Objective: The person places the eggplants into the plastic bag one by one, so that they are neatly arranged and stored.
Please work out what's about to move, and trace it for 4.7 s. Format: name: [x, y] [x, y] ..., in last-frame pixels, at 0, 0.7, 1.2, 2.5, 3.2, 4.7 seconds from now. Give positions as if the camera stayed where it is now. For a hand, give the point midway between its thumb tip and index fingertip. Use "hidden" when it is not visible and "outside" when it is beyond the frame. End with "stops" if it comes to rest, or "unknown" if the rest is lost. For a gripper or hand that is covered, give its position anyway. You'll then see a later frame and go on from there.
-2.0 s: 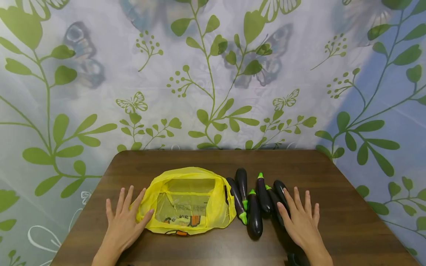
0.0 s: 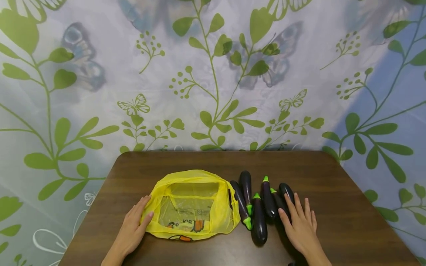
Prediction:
right hand: [286, 203] [284, 203] [284, 203] [291, 208] [297, 203] [300, 206]

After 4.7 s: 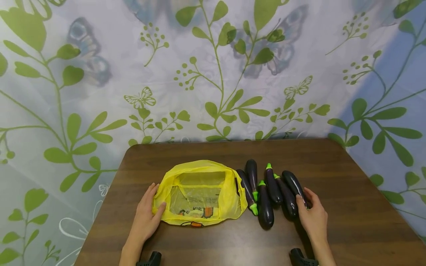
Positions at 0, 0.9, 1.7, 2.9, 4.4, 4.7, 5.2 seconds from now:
dark purple eggplant with green stem: [294, 185] [294, 185] [294, 182] [287, 181] [272, 180] [269, 179] [256, 180]
right hand: [306, 192] [306, 193] [307, 192] [301, 192] [286, 191] [283, 190] [271, 191]

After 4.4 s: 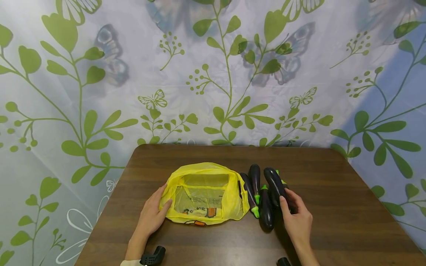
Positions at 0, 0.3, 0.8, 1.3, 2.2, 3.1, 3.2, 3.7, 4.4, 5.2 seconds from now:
dark purple eggplant with green stem: [275, 183] [272, 182] [260, 181] [253, 183] [238, 183] [225, 185] [223, 185] [218, 188] [211, 188] [205, 190]
right hand: [288, 195] [285, 194] [274, 193] [266, 193] [250, 193] [236, 194] [234, 194] [229, 196] [222, 196] [215, 196]

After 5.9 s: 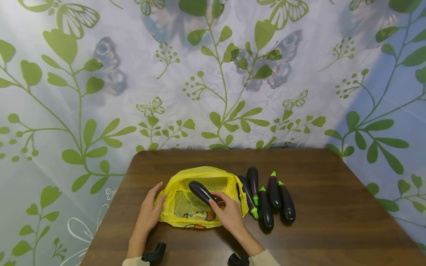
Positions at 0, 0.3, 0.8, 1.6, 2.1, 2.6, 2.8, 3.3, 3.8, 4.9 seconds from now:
dark purple eggplant with green stem: [202, 192] [199, 189] [196, 187] [193, 189] [192, 190] [191, 190] [190, 190] stops
left hand: [165, 190] [164, 184] [161, 186] [165, 186] [168, 185] [169, 183] [169, 182] [175, 186] stops
right hand: [212, 198] [210, 195] [205, 192] [202, 195] [200, 196] [199, 196] [199, 195] [198, 196] stops

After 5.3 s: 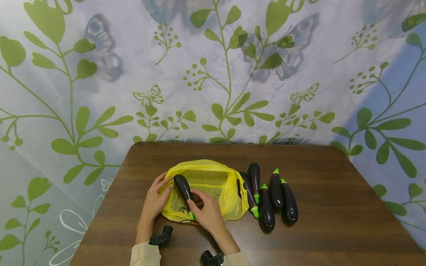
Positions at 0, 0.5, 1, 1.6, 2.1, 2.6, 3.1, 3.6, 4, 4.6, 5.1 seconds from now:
dark purple eggplant with green stem: [184, 191] [180, 194] [179, 194] [178, 193] [177, 193] [177, 193] stops
right hand: [191, 197] [187, 200] [185, 203] [184, 204] [184, 205] [184, 204] [184, 205] [183, 208] [182, 209] [187, 204] [190, 203]

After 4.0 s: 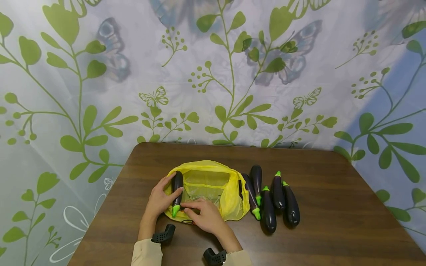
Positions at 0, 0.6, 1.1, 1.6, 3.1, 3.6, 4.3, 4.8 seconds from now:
right hand: [184, 208] [189, 204] [192, 202] [195, 203] [217, 201] [224, 196] [232, 195] [244, 195]

